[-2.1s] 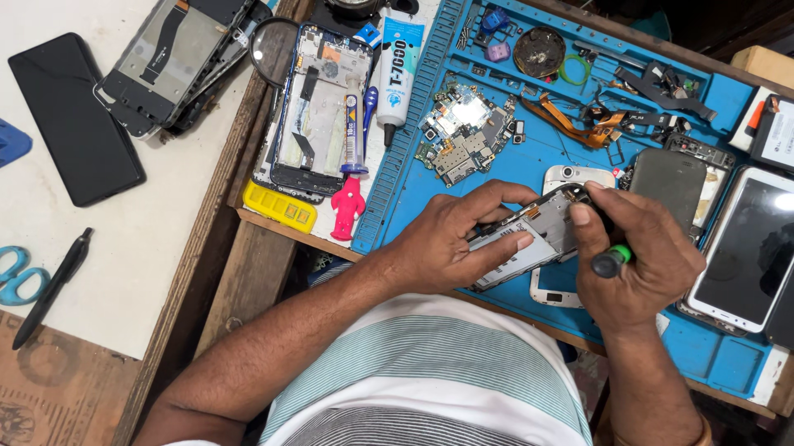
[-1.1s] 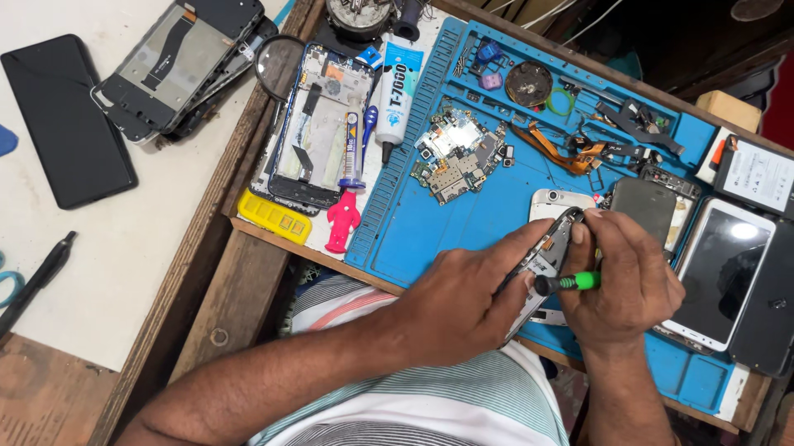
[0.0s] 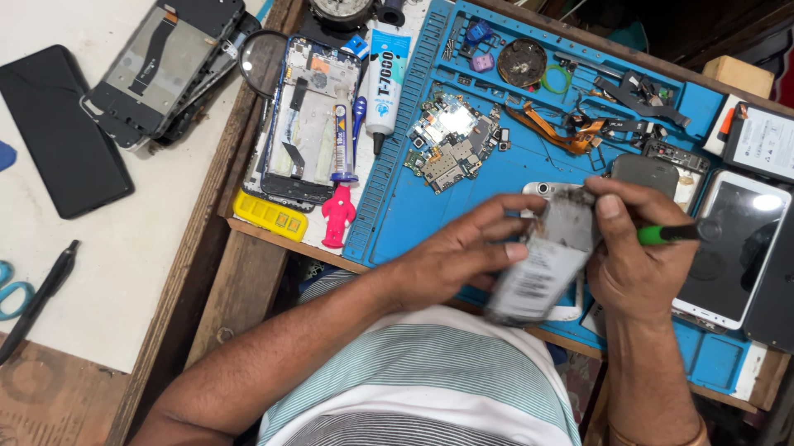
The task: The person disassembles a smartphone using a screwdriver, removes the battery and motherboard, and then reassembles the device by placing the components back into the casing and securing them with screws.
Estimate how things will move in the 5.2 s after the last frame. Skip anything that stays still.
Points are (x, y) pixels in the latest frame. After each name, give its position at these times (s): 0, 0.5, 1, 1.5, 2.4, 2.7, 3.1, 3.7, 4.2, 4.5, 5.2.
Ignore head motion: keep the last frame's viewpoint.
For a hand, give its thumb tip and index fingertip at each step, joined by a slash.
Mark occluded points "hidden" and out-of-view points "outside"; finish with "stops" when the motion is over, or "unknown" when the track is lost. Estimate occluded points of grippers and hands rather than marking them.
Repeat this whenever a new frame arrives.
opened phone chassis with white barcode label: (543, 256) (524, 248) (536, 251) (534, 244) (488, 272) (489, 270) (493, 274) (379, 137) (311, 107) (320, 99) (494, 195)
green and black screwdriver: (666, 234) (618, 245) (615, 262) (591, 263) (568, 261) (578, 255) (591, 259) (691, 224) (711, 128) (628, 150) (590, 249)
left hand: (516, 246)/(540, 203) (528, 262)/(545, 209) (552, 287)/(554, 213) (538, 263)/(542, 212) (496, 200)/(538, 204) (497, 199)/(539, 204) (504, 207)/(543, 209) (309, 67)/(424, 79) (201, 45)/(333, 41) (224, 46)/(333, 41) (471, 143)/(511, 142)
right hand: (609, 203)/(597, 195) (567, 220)/(559, 208) (571, 235)/(558, 217) (559, 223)/(544, 207) (536, 216)/(540, 193) (540, 215)/(541, 191) (554, 209)/(554, 200) (609, 196)/(608, 191) (647, 127)/(656, 116) (584, 149)/(597, 131) (540, 242)/(544, 209)

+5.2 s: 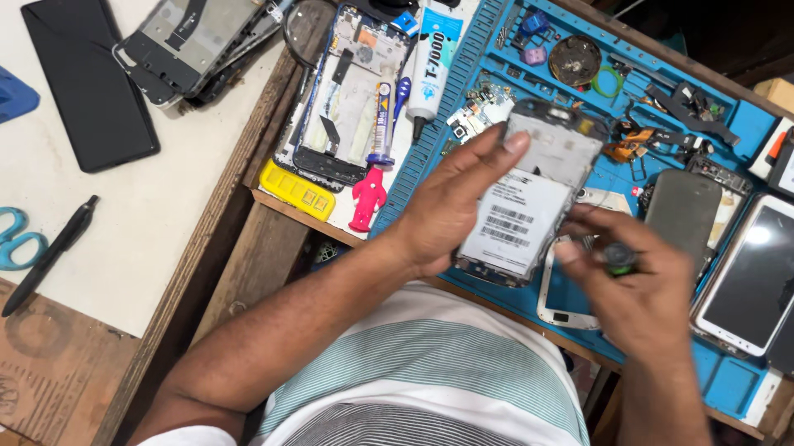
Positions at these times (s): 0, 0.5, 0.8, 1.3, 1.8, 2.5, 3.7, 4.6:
opened phone chassis with white barcode label: (531, 195) (560, 193) (588, 186) (593, 162) (587, 145) (576, 154) (600, 222) (585, 199)
green and black screwdriver: (619, 260) (633, 258) (669, 252) (679, 253) (660, 259) (658, 256) (663, 286) (742, 325)
left hand: (517, 138)/(554, 142) (528, 192)/(550, 177) (538, 196)/(558, 170) (534, 195)/(548, 167) (528, 189)/(534, 165) (540, 206)/(530, 179) (543, 257)/(541, 234) (538, 226)/(538, 201)
right hand: (567, 247)/(575, 215) (573, 237)/(574, 222) (611, 225)/(606, 224) (621, 225)/(609, 213) (588, 239)/(605, 206) (593, 235)/(610, 206) (643, 219)/(670, 202) (674, 263)/(686, 264)

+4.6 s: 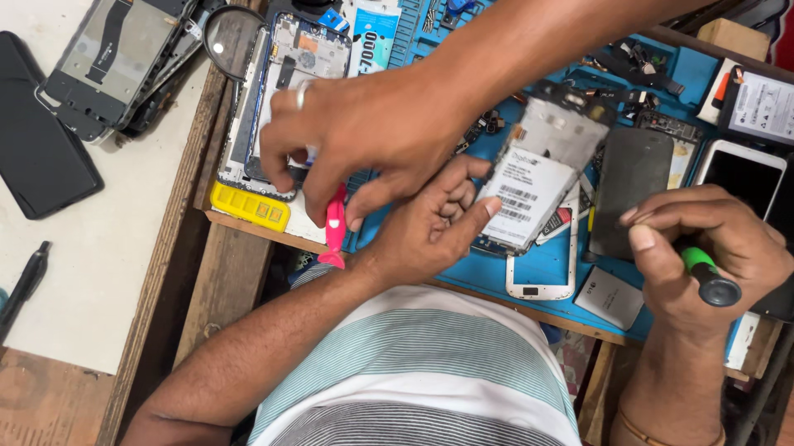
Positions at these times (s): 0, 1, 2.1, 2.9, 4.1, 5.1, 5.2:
opened phone chassis with white barcode label: (540, 171) (527, 159) (533, 149) (458, 107) (464, 118) (413, 74) (429, 75)
green and black screwdriver: (706, 274) (653, 220) (629, 233) (505, 235) (701, 280) (613, 78) (636, 95)
left hand: (497, 205)/(496, 179) (487, 193)/(483, 172) (476, 176)/(490, 157) (443, 138)/(444, 126) (458, 152)/(449, 137) (402, 118)/(400, 96) (417, 126)/(413, 104)
right hand: (634, 222)/(647, 221) (586, 190)/(594, 205) (558, 224)/(565, 196) (512, 243)/(510, 213) (619, 234)/(629, 235) (565, 90)/(581, 58) (574, 97)/(586, 78)

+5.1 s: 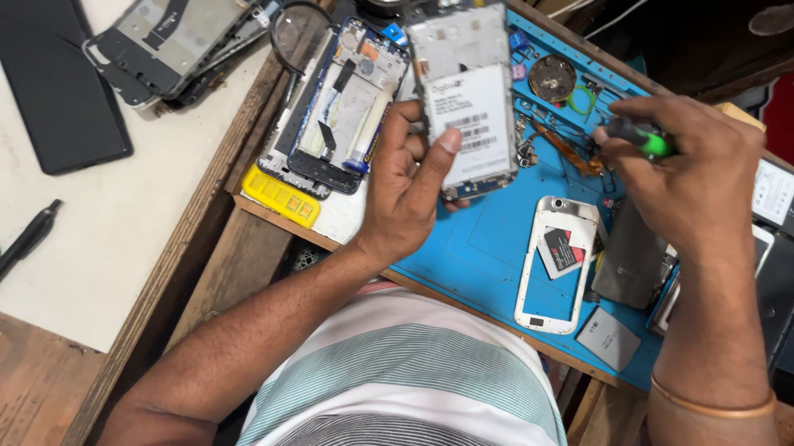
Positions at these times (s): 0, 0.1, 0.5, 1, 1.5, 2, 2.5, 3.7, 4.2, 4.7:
opened phone chassis with white barcode label: (465, 99) (481, 103) (545, 162) (589, 150) (590, 149) (597, 148) (589, 151) (526, 186) (521, 195) (499, 219)
green and black screwdriver: (643, 138) (660, 156) (633, 265) (652, 258) (656, 264) (648, 266) (639, 264) (598, 278) (612, 272) (590, 287)
left hand: (450, 138)/(446, 117) (462, 148)/(456, 126) (510, 205)/(508, 160) (514, 222)/(524, 150) (513, 224)/(523, 154) (511, 223)/(525, 159) (509, 223)/(524, 162) (486, 163)/(489, 161) (476, 162)/(479, 171) (484, 176)/(490, 128)
right hand: (597, 140)/(616, 114) (604, 148)/(617, 132) (568, 247)/(576, 219) (593, 233)/(601, 215) (601, 234)/(600, 215) (595, 232)/(600, 208) (590, 235)/(600, 209) (553, 254)/(563, 223) (553, 261)/(557, 225) (537, 287)/(539, 249)

